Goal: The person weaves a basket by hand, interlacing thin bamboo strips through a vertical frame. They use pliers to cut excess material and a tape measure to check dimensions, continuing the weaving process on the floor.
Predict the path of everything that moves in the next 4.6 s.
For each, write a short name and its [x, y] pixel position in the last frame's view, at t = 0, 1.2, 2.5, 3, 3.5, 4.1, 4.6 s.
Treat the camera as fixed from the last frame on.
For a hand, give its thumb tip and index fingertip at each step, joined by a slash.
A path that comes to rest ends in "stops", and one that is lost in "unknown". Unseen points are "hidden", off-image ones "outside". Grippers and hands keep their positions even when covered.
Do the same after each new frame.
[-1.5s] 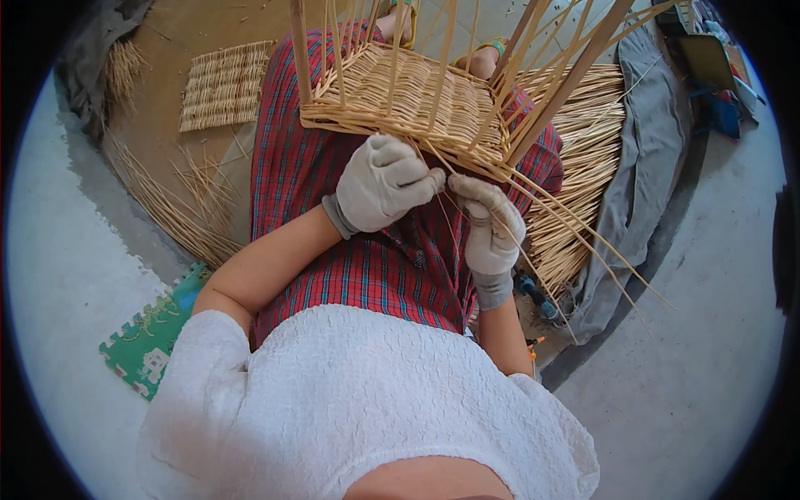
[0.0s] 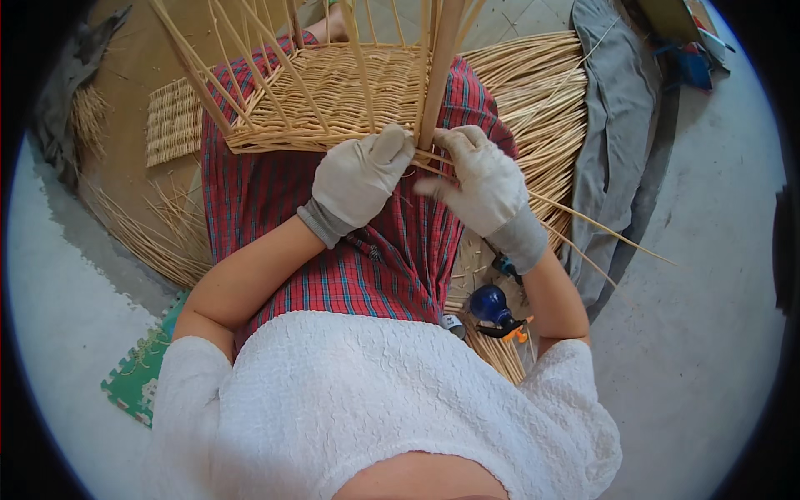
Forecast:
woven basket with upright stakes: [338, 95] [350, 85] [355, 100] [363, 107] [352, 107] [358, 102] [360, 108]
left hand: [404, 154]/[403, 143] [407, 161]/[411, 134] [288, 121]/[296, 97] [293, 126]/[297, 111] [287, 122]/[293, 113] [298, 114]/[301, 108] [294, 116]/[294, 111]
right hand: [425, 176]/[437, 120] [421, 122]/[442, 53] [293, 50]/outside outside [393, 166]/[386, 166] [251, 55]/[222, 1] [320, 223]/[330, 191]

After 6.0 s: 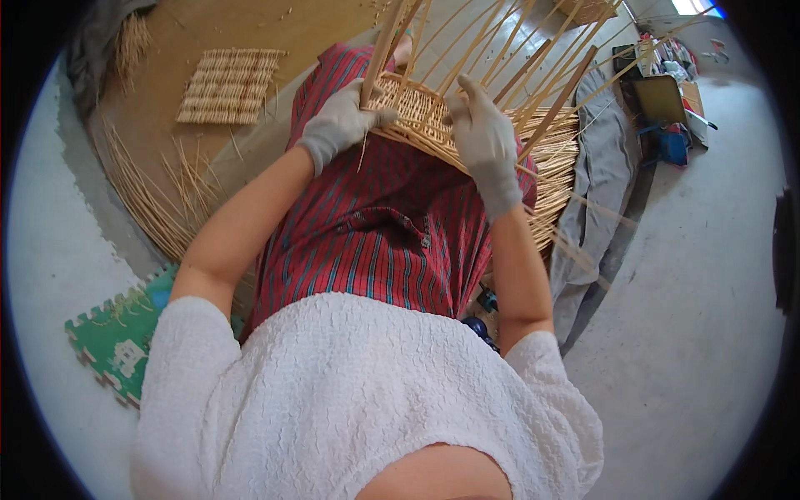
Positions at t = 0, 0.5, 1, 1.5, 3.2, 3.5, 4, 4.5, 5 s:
woven basket with upright stakes: [435, 121] [423, 118] [428, 116] [427, 115] [424, 122] [423, 118] [430, 118] [417, 113] [430, 117]
left hand: [394, 113]/[375, 91] [407, 145]/[420, 131] [410, 140]/[433, 113] [410, 137]/[438, 119] [446, 158]/[452, 150] [447, 153]/[459, 138] [444, 155]/[467, 141] [460, 164]/[475, 153] [459, 171]/[486, 142]
right hand: [456, 100]/[462, 93] [419, 61]/[426, 61] [482, 80]/[491, 59] [475, 159]/[480, 144] [477, 85]/[474, 88] [510, 141]/[507, 135] [512, 175]/[524, 156] [485, 65]/[485, 67] [547, 107]/[555, 85]

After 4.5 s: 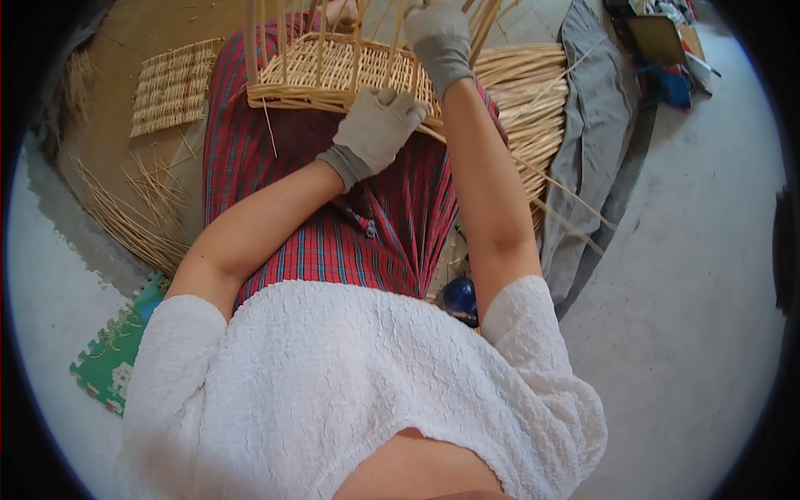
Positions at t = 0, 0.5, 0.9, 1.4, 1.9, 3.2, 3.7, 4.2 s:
woven basket with upright stakes: [344, 75] [354, 77] [332, 76] [329, 73] [336, 70] [381, 72] [374, 86] [377, 91]
left hand: [404, 124]/[421, 107] [403, 132]/[428, 93] [377, 112]/[405, 93] [392, 131]/[398, 108] [411, 134]/[419, 108] [288, 91]/[293, 70] [305, 95]/[308, 75] [309, 100]/[314, 72]
right hand: [418, 3]/[423, 5] [498, 40]/[507, 12] [421, 89]/[445, 30] [414, 146]/[435, 115] [444, 126]/[444, 91] [383, 125]/[392, 91] [355, 142]/[366, 116] [299, 73]/[299, 24]

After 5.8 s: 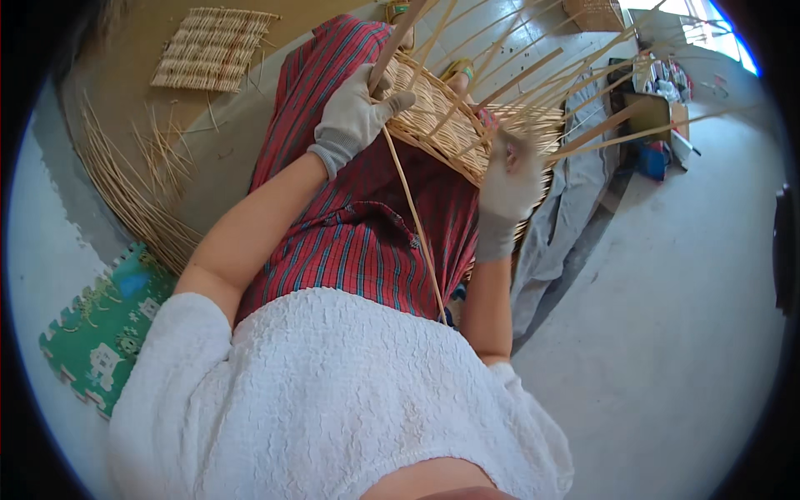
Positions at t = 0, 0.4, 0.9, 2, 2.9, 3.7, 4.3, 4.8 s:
woven basket with upright stakes: [440, 121] [434, 117] [430, 114] [438, 120] [431, 110] [435, 107] [419, 102] [444, 115]
left hand: [414, 100]/[386, 90] [414, 97]/[381, 92] [389, 123]/[381, 91] [406, 155]/[445, 119] [414, 115]/[454, 101] [375, 22]/[397, 77] [322, 27]/[367, 40] [248, 231]/[245, 234]
right hand: [467, 131]/[497, 102] [404, 151]/[447, 102] [415, 149]/[444, 113] [519, 165]/[536, 145] [433, 135]/[478, 109] [424, 166]/[472, 150] [431, 159]/[479, 136] [453, 155]/[500, 130]

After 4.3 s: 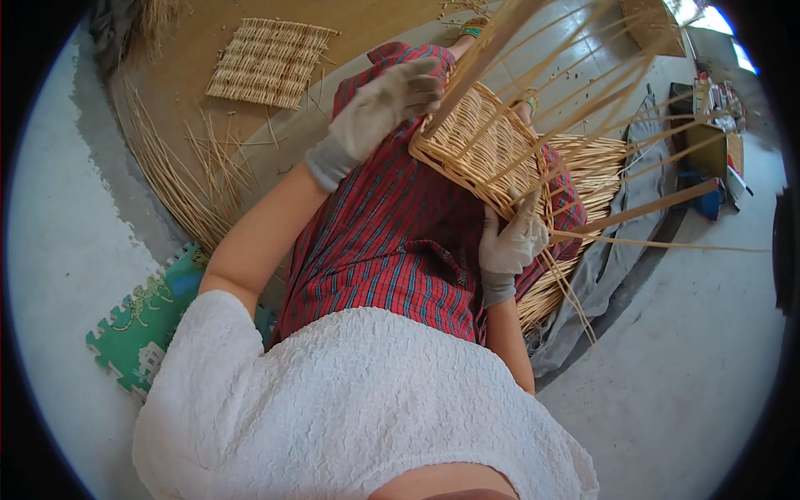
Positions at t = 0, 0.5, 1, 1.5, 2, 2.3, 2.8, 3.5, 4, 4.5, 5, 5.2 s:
woven basket with upright stakes: [481, 147] [505, 161] [519, 162] [502, 161] [490, 161] [486, 160] [490, 157] stops
thin bamboo strip: hidden hidden [238, 220] [219, 218] [566, 275] [564, 273] [533, 286] [536, 276] [519, 280] [559, 261] hidden hidden
left hand: [381, 71]/[429, 81] [302, 242]/[300, 243] [270, 249]/[260, 245] [221, 216]/[221, 212] [455, 218]/[461, 210] [476, 204]/[490, 188] [460, 206]/[470, 201] [459, 199]/[476, 199] [445, 210]/[464, 208] [459, 219]/[480, 210] [485, 197]/[512, 183] [498, 211]/[527, 194]
right hand: [488, 207]/[538, 189] [510, 204]/[560, 184] [525, 200]/[569, 180] [511, 205]/[562, 184] [579, 304]/[580, 292] [575, 281]/[572, 267] [511, 257]/[514, 247] [529, 262]/[529, 257] [502, 258]/[511, 256] [495, 202]/[490, 194] [609, 160]/[646, 154] [577, 98]/[567, 95]

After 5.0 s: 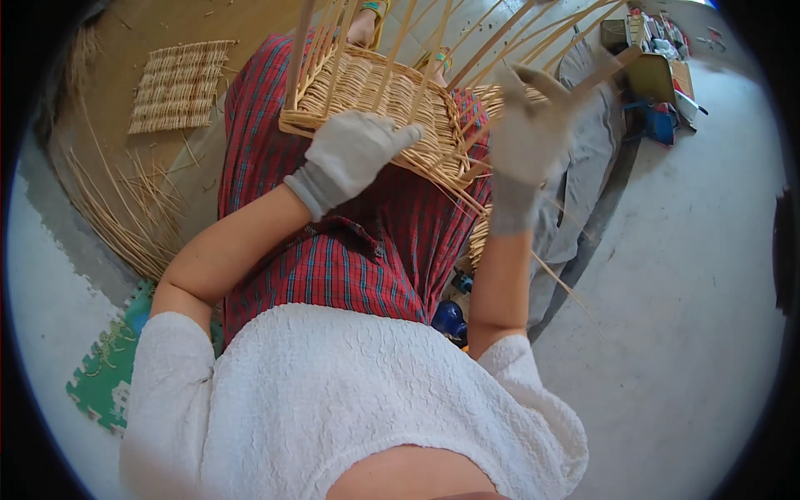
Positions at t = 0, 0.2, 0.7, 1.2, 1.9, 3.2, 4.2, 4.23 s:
woven basket with upright stakes: [379, 110] [376, 107] [377, 109] [383, 106] [388, 106] [400, 171] [406, 119] [410, 120]
left hand: [388, 156]/[413, 134] [402, 166]/[428, 139] [417, 176]/[436, 158] [404, 150]/[431, 124] [474, 138]/[451, 140] [402, 263]/[389, 227] [325, 117]/[327, 107] [326, 114]/[328, 105]
right hand: [507, 75]/[553, 59] [451, 22]/[444, 25] [482, 58]/[486, 51] [481, 80]/[538, 34] [458, 177]/[457, 163] [467, 193]/[483, 167] [385, 94]/[401, 62] [374, 75]/[392, 37]

